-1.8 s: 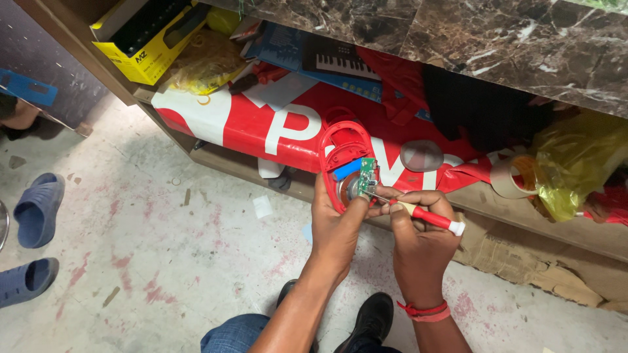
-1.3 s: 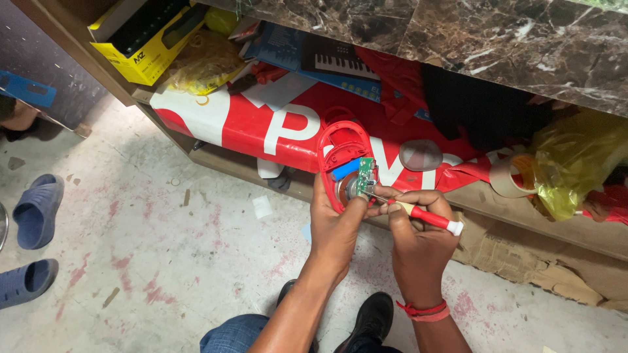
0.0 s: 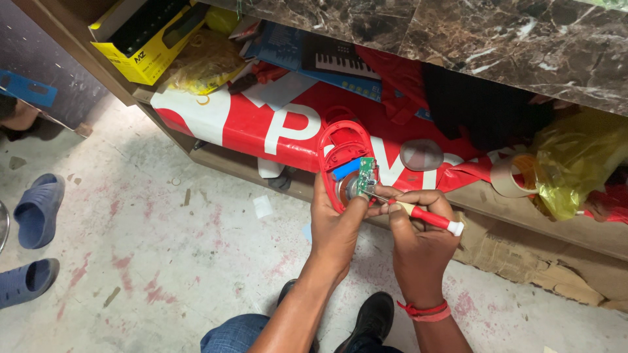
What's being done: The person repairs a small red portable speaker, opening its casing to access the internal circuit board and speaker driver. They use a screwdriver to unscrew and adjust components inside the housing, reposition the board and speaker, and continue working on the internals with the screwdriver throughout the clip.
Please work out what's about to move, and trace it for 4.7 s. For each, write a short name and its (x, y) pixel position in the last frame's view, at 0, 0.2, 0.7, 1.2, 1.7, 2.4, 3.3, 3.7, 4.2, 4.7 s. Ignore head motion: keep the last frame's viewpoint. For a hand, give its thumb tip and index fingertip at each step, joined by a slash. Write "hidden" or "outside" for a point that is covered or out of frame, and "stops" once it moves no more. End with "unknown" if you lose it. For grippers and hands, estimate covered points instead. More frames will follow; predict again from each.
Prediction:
red portable speaker housing: (346, 167) (346, 167) (347, 167) (346, 166) (346, 166) (347, 167) (346, 167) (346, 166) (347, 167) (364, 170)
red and white screwdriver: (417, 212) (416, 212) (416, 213) (416, 213) (416, 214) (416, 214) (416, 214) (416, 213) (416, 212) (442, 204)
green circuit board: (366, 177) (365, 177) (365, 176) (366, 176) (366, 176) (366, 177) (366, 177) (366, 177) (367, 177) (385, 183)
left hand: (363, 198)/(348, 156) (363, 198)/(348, 156) (363, 198)/(348, 156) (364, 197)/(350, 155) (363, 197)/(350, 158) (364, 198)/(350, 155) (363, 199)/(349, 154) (363, 198)/(348, 157) (364, 198)/(349, 159) (382, 203)/(366, 162)
right hand: (393, 206)/(399, 202) (393, 206)/(399, 199) (392, 207)/(400, 200) (393, 208)/(400, 202) (394, 207)/(400, 200) (393, 207)/(400, 201) (392, 208)/(399, 201) (392, 207)/(399, 200) (393, 206)/(397, 202) (411, 196)/(424, 176)

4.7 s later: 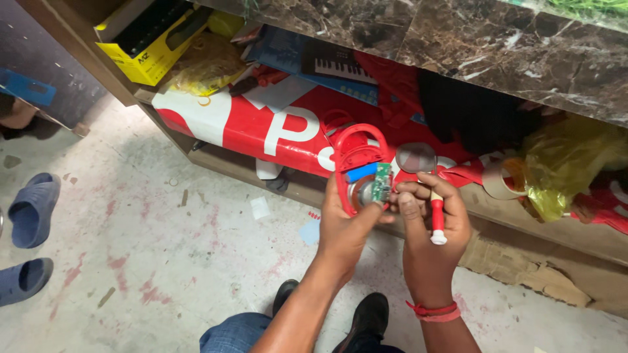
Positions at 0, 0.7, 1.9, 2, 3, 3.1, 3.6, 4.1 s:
red and white screwdriver: (437, 204) (446, 199) (435, 199) (433, 201) (403, 209) (403, 210) (408, 208) (410, 207)
left hand: (379, 203)/(364, 163) (360, 187)/(372, 158) (346, 186)/(356, 156) (348, 185)/(358, 157) (348, 186)/(361, 158) (348, 187)/(361, 158) (348, 191)/(357, 155) (345, 187)/(358, 156)
right hand: (406, 196)/(420, 177) (418, 186)/(433, 168) (403, 189)/(421, 171) (399, 192)/(418, 175) (376, 206)/(388, 185) (376, 207)/(387, 187) (377, 205)/(392, 184) (379, 205)/(396, 182)

